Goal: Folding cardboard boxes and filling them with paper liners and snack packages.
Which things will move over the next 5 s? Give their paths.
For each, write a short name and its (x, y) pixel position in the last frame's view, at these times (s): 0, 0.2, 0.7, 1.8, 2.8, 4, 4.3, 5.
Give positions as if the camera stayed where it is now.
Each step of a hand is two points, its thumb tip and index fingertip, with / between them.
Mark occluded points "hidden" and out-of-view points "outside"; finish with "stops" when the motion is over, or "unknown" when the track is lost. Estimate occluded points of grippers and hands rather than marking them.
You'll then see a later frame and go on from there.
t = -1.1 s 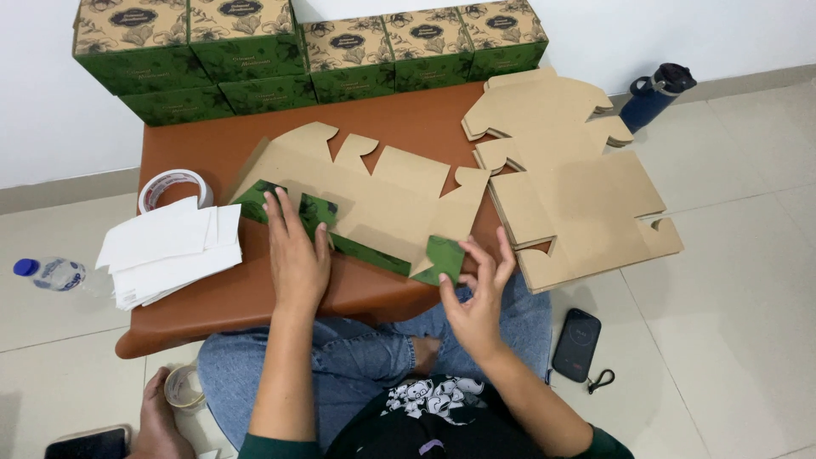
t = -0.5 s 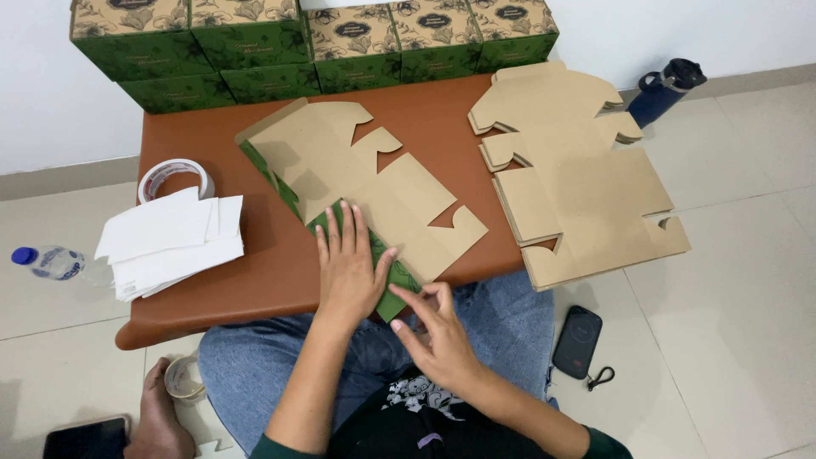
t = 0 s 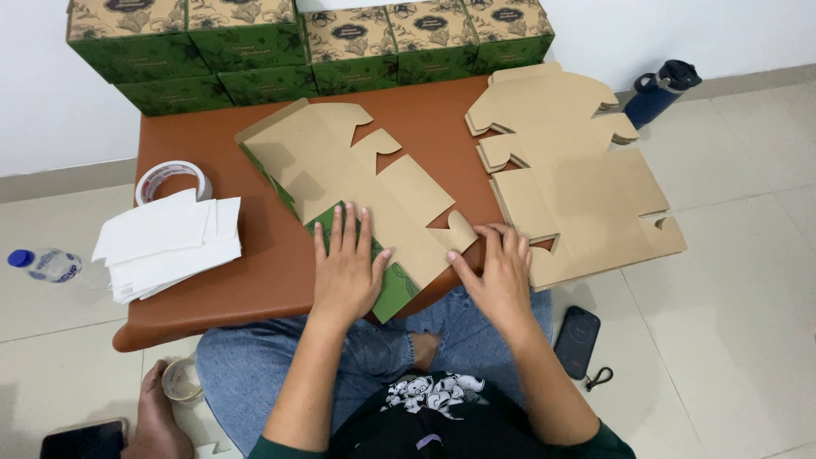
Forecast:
left hand: (392, 249)/(367, 211) (390, 248)/(366, 212) (414, 272)/(366, 213) (412, 273)/(367, 214) (413, 271)/(360, 215) (413, 272)/(360, 213) (414, 271)/(360, 214) (410, 263)/(360, 210)
right hand: (449, 254)/(478, 229) (445, 265)/(459, 234) (434, 258)/(412, 235) (420, 259)/(402, 237) (369, 209)/(353, 172) (345, 169)/(327, 137) (301, 154)/(303, 128) (304, 133)/(316, 126)

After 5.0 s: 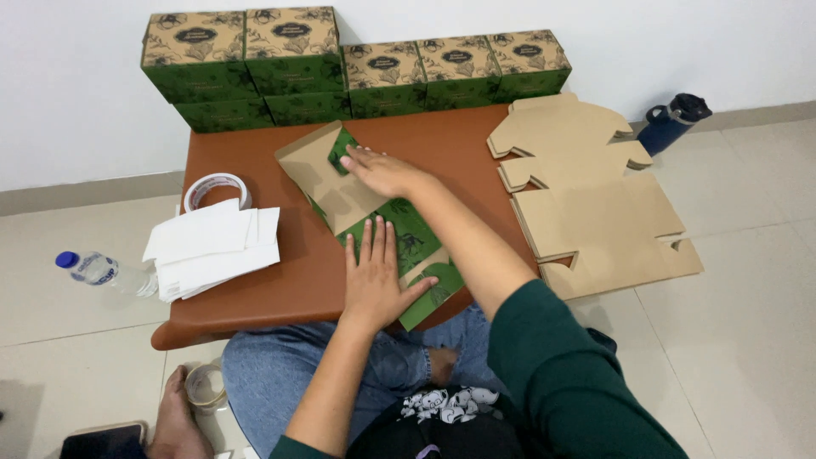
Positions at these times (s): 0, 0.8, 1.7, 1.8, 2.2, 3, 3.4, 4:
green and brown cardboard box blank: (376, 217) (398, 212) (396, 205) (397, 205) (394, 204) (412, 217) (408, 216) (407, 210)
left hand: (438, 278)/(390, 226) (389, 255)/(409, 234) (406, 235)/(414, 242) (405, 235)/(412, 242) (408, 236)/(410, 243) (412, 268)/(420, 278) (370, 269)/(384, 248) (380, 292)/(378, 292)
right hand: (343, 155)/(351, 149) (506, 223)/(516, 226) (461, 267)/(461, 267) (455, 262)/(457, 262) (441, 262)/(439, 260) (537, 250)/(507, 243) (423, 293)/(406, 294) (425, 268)/(426, 265)

